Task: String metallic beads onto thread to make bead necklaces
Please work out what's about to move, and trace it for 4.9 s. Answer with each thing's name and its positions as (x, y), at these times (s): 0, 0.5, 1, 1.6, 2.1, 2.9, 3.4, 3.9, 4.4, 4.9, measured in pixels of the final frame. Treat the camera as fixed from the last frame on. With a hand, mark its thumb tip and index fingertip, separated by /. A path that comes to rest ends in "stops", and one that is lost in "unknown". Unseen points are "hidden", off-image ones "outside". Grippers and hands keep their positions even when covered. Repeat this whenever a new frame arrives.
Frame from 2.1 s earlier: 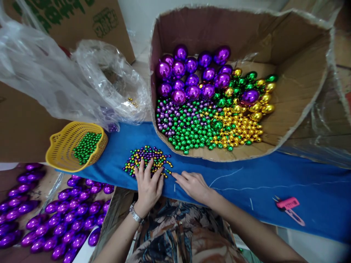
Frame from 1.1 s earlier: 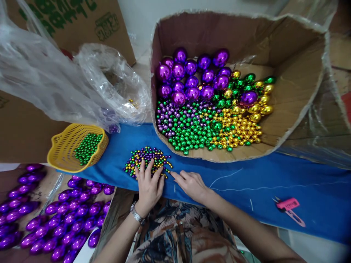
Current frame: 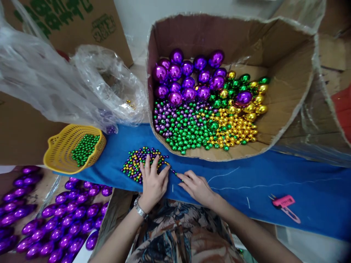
beading needle and thread with strung metallic beads: (173, 172) (168, 170) (167, 169) (168, 170) (167, 171) (167, 169) (169, 170) (172, 168) (173, 163) (173, 163)
left hand: (166, 173)/(170, 166) (162, 175)/(165, 169) (161, 175)/(163, 164) (159, 176)/(163, 166) (160, 173)/(160, 165) (160, 173)/(161, 166) (159, 174)/(160, 167) (158, 174)/(159, 167) (164, 164)/(168, 155) (163, 162)/(167, 155)
right hand: (181, 184)/(177, 175) (175, 182)/(172, 171) (173, 179)/(170, 169) (175, 182)/(172, 173) (173, 181)/(170, 173) (172, 179)/(169, 171) (173, 180)/(171, 170) (177, 178)/(175, 169) (177, 173)/(175, 164) (176, 172)/(175, 164)

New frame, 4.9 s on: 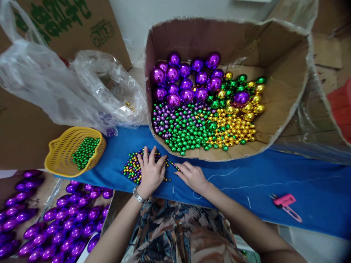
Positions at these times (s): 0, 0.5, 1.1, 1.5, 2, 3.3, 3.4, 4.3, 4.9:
beading needle and thread with strung metallic beads: (173, 164) (173, 165) (173, 174) (169, 174) (171, 174) (166, 165) (166, 164) (167, 168) (178, 162)
left hand: (163, 164)/(167, 156) (162, 163)/(165, 157) (158, 166)/(158, 168) (158, 168)/(159, 172) (156, 170)/(157, 173) (162, 181)/(160, 165) (159, 178)/(155, 163) (165, 183)/(169, 181) (170, 160)/(173, 160)
right hand: (176, 173)/(174, 165) (174, 174)/(173, 163) (176, 183)/(176, 168) (173, 182)/(174, 170) (180, 180)/(179, 175) (173, 170)/(170, 164) (173, 171)/(170, 164) (174, 173)/(171, 168) (185, 168)/(181, 163)

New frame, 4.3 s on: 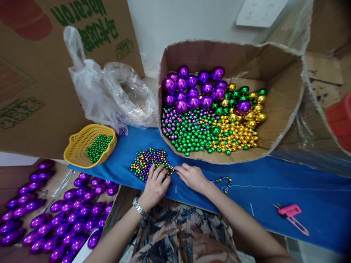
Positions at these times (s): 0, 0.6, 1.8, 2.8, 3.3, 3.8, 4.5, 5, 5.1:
beading needle and thread with strung metallic beads: (172, 168) (182, 163) (179, 172) (178, 178) (179, 170) (176, 169) (174, 166) (177, 170) (178, 172)
left hand: (169, 182)/(173, 180) (175, 160)/(178, 161) (167, 180)/(169, 175) (169, 179)/(174, 173) (168, 174)/(170, 168) (166, 170)/(168, 163) (167, 168)/(170, 161) (166, 172)/(171, 167) (167, 173)/(172, 168)
right hand: (178, 173)/(175, 168) (189, 170)/(185, 164) (187, 182)/(181, 175) (190, 190)/(182, 182) (188, 180)/(182, 173) (185, 178)/(179, 172) (183, 174)/(176, 168) (188, 179)/(182, 174) (188, 181)/(182, 176)

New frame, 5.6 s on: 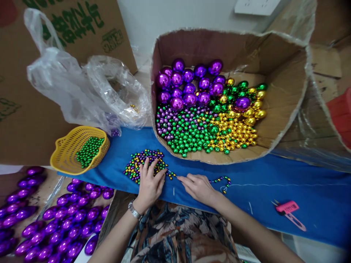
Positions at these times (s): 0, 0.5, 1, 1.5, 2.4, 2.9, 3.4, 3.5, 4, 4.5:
beading needle and thread with strung metallic beads: (173, 174) (173, 174) (172, 174) (172, 171) (171, 173) (170, 174) (169, 174) (170, 174) (219, 166) (209, 180)
left hand: (162, 176)/(167, 169) (162, 176)/(167, 170) (163, 176)/(168, 171) (163, 172)/(167, 164) (158, 174)/(162, 168) (159, 175)/(163, 169) (162, 173)/(164, 166) (164, 173)/(166, 166) (222, 209)/(218, 204) (214, 216)/(220, 213)
right hand: (185, 184)/(178, 178) (185, 183)/(178, 177) (183, 182)/(176, 177) (182, 180)/(177, 175) (182, 182)/(176, 175) (181, 182)/(174, 176) (181, 182)/(174, 176) (182, 183)/(175, 177) (227, 179)/(220, 168) (217, 190)/(209, 180)

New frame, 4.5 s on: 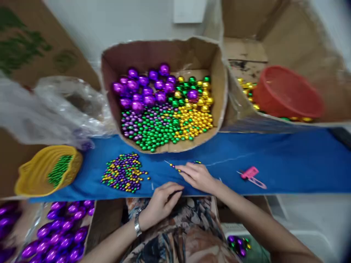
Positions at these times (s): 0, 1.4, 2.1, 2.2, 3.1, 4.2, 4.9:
beading needle and thread with strung metallic beads: (173, 166) (143, 169) (148, 172) (147, 175) (147, 174) (153, 175) (153, 178)
left hand: (177, 194)/(183, 190) (134, 173)/(136, 166) (136, 179)/(140, 172) (136, 179)/(140, 171) (137, 176)/(139, 170) (137, 182)/(140, 176) (141, 184)/(144, 176)
right hand: (180, 172)/(174, 166) (150, 174)/(145, 169) (158, 177)/(153, 173) (158, 179)/(153, 175) (157, 179)/(152, 175) (161, 181)/(157, 175) (162, 186)/(159, 179)

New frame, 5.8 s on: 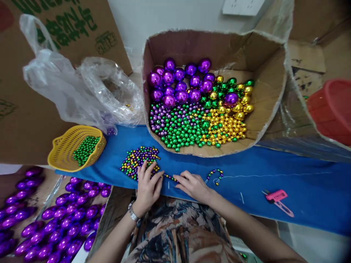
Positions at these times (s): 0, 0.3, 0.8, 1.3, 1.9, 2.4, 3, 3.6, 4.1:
beading needle and thread with strung metallic beads: (171, 178) (173, 177) (173, 177) (172, 174) (164, 170) stops
left hand: (160, 179)/(165, 172) (157, 178)/(161, 173) (159, 181)/(164, 175) (156, 177)/(159, 170) (152, 169)/(155, 163) (153, 168)/(155, 163) (154, 169)/(156, 164) stops
right hand: (177, 186)/(174, 177) (179, 186)/(176, 177) (180, 186)/(176, 177) (178, 183)/(175, 175) (170, 177)/(168, 169) (171, 175)/(168, 168) (172, 175)/(169, 168) (172, 175)/(169, 168) (169, 176)/(166, 167)

